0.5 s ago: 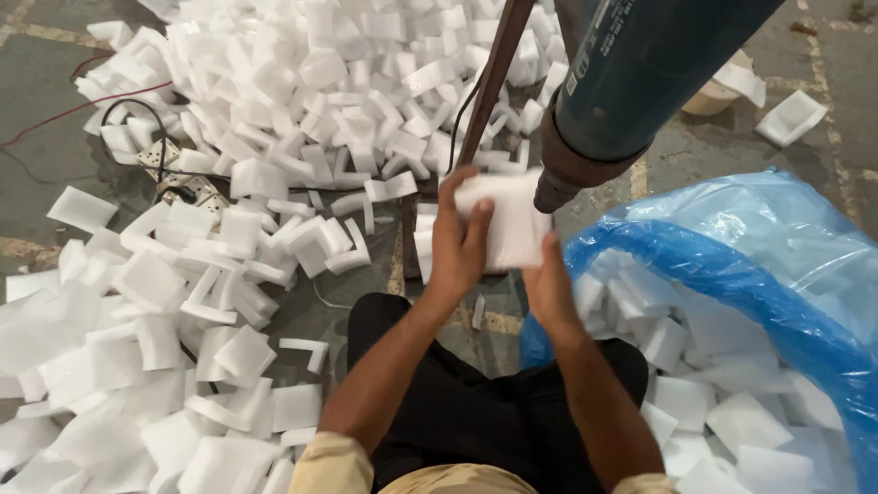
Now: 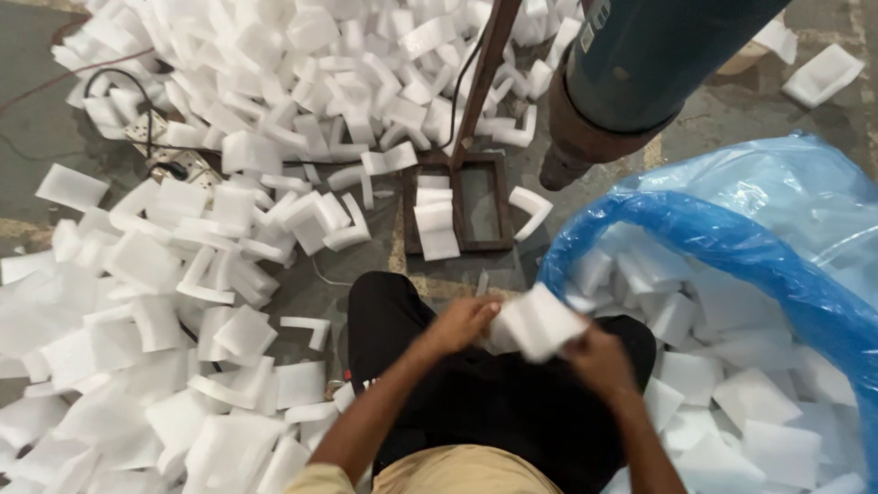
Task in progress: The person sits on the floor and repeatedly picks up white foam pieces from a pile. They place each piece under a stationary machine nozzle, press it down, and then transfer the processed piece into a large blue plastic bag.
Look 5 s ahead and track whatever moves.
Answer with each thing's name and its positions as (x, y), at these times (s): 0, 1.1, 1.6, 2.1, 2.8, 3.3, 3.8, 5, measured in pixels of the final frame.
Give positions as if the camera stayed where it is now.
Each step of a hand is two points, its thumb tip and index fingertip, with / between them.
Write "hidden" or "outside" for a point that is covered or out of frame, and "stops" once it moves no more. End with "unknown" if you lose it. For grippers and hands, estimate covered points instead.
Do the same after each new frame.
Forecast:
L-shaped white foam piece: (438, 235) (529, 333) (508, 305) (496, 289) (493, 224) (474, 336) (486, 259) hidden
flat white foam square: hidden (672, 292) (537, 320) (538, 278) (550, 206) (501, 310) (533, 259) hidden
left hand: (494, 300)/(492, 286) (480, 362)/(482, 320) (480, 304)/(484, 285) (510, 327)/(478, 263) (511, 210)/(479, 150) (491, 364)/(465, 279) (486, 242)/(461, 195) (549, 270)/(545, 255)
right hand: (565, 346)/(579, 309) (654, 299)/(691, 285) (541, 332)/(551, 305) (545, 293)/(545, 249) (575, 194)/(539, 171) (496, 371)/(546, 279) (558, 264)/(524, 241) (837, 398)/(828, 385)

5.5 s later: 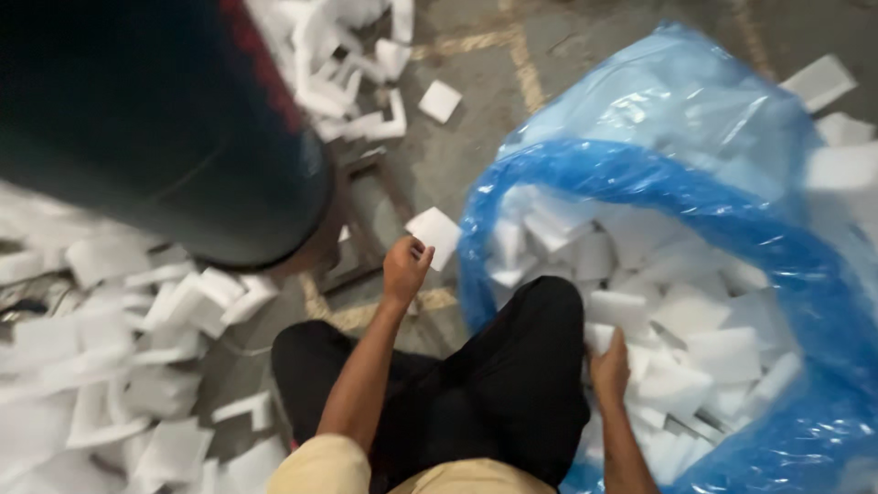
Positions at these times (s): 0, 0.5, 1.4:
L-shaped white foam piece: (434, 236) (371, 341) (339, 354)
flat white foam square: (598, 339) (385, 354) (295, 412)
left hand: (433, 250)/(421, 250) (346, 386)/(297, 346) (330, 416)/(276, 360)
right hand: (586, 336)/(618, 318) (406, 362)/(403, 320) (368, 384)/(355, 323)

